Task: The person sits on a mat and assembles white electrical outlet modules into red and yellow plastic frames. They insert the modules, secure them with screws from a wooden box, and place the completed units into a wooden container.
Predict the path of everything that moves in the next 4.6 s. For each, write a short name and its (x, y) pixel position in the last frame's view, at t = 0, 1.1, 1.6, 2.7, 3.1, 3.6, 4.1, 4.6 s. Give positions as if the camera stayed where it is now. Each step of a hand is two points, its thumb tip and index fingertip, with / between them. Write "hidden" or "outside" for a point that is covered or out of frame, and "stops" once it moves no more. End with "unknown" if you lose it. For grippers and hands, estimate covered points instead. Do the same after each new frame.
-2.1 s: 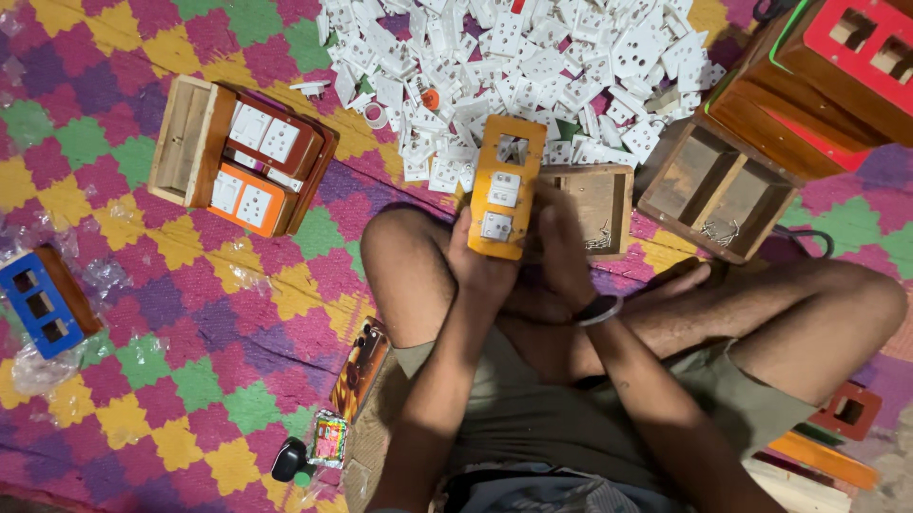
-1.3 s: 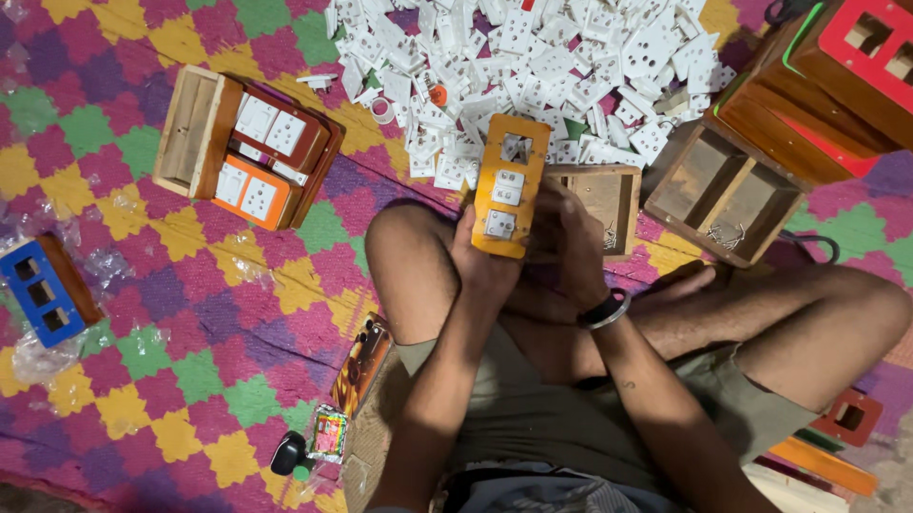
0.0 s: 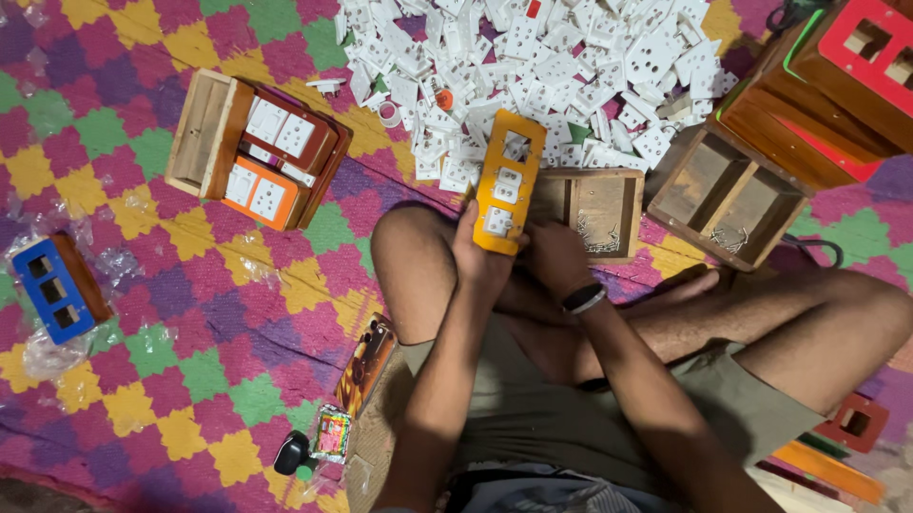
yellow switchboard frame with white modules: (508, 182) (512, 185) (523, 186) (555, 203) (553, 205) (552, 205) (560, 207) (516, 184)
left hand: (471, 202)/(500, 191) (476, 205)/(504, 196) (490, 206)/(507, 181) (524, 224)/(543, 194) (524, 225)/(543, 193) (524, 226)/(542, 194) (532, 230)/(549, 198) (492, 206)/(503, 174)
right hand: (518, 244)/(522, 236) (514, 247)/(518, 235) (546, 227)/(549, 218) (565, 202)/(560, 193) (558, 203)/(558, 196) (556, 203)/(563, 202) (572, 195)/(587, 194) (553, 209)/(561, 202)

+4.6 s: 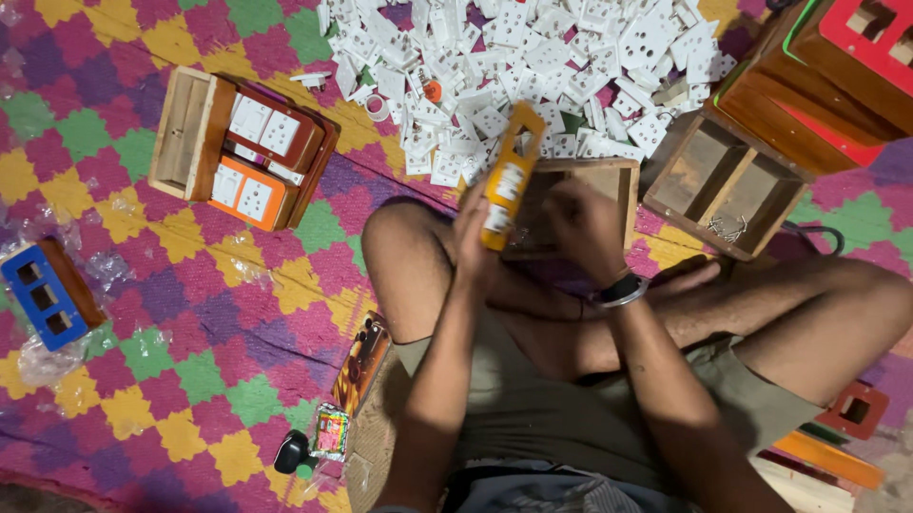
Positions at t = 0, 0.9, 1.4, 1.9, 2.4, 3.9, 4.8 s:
yellow switchboard frame with white modules: (509, 177) (515, 179) (543, 186) (551, 193) (552, 192) (550, 193) (559, 195)
left hand: (485, 201)/(497, 167) (490, 199)/(500, 170) (515, 207)/(527, 187) (525, 212)/(534, 198) (525, 213)/(535, 200) (525, 213)/(533, 202) (534, 220)/(541, 208)
right hand: (548, 202)/(556, 195) (532, 223)/(534, 217) (563, 213)/(557, 202) (555, 210)/(553, 198) (552, 210)/(551, 197) (541, 205)/(552, 197) (562, 197)/(566, 199)

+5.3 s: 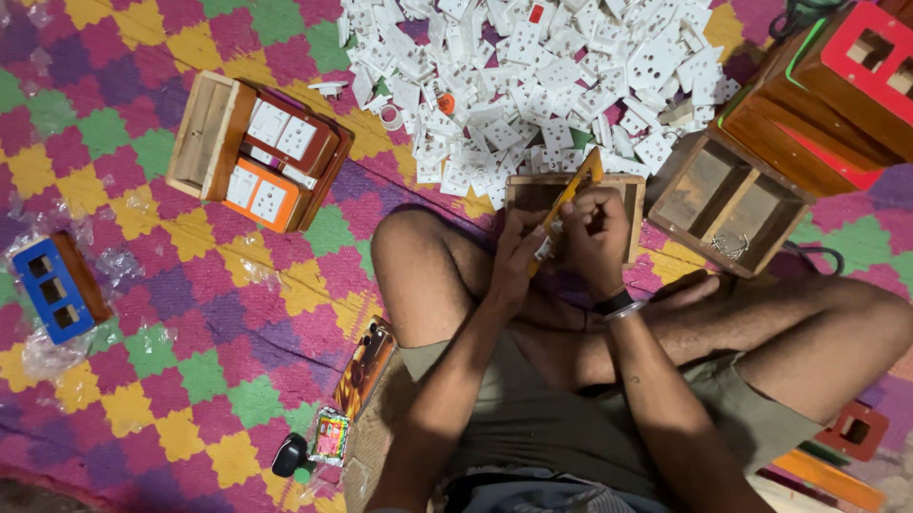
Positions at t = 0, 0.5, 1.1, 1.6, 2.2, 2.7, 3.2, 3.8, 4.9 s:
yellow switchboard frame with white modules: (564, 211) (563, 207) (551, 225) (524, 199) (531, 200) (543, 212) (556, 235) (551, 240) (523, 243)
white socket module: hidden hidden hidden hidden (606, 96) (641, 211) (592, 209) (586, 224) (553, 227)
left hand: (539, 232)/(544, 221) (554, 237)/(554, 216) (569, 262)/(525, 190) (550, 215)/(504, 168) (551, 217)/(504, 167) (564, 228)/(520, 174) (573, 256)/(546, 191) (575, 261)/(542, 195) (563, 252)/(526, 193)
right hand: (564, 208)/(577, 206) (592, 200)/(590, 199) (594, 206)/(586, 213) (631, 130)/(641, 117) (593, 115)/(616, 76) (666, 215)/(651, 175) (575, 227)/(601, 185) (619, 223)/(614, 214) (601, 234)/(604, 223)

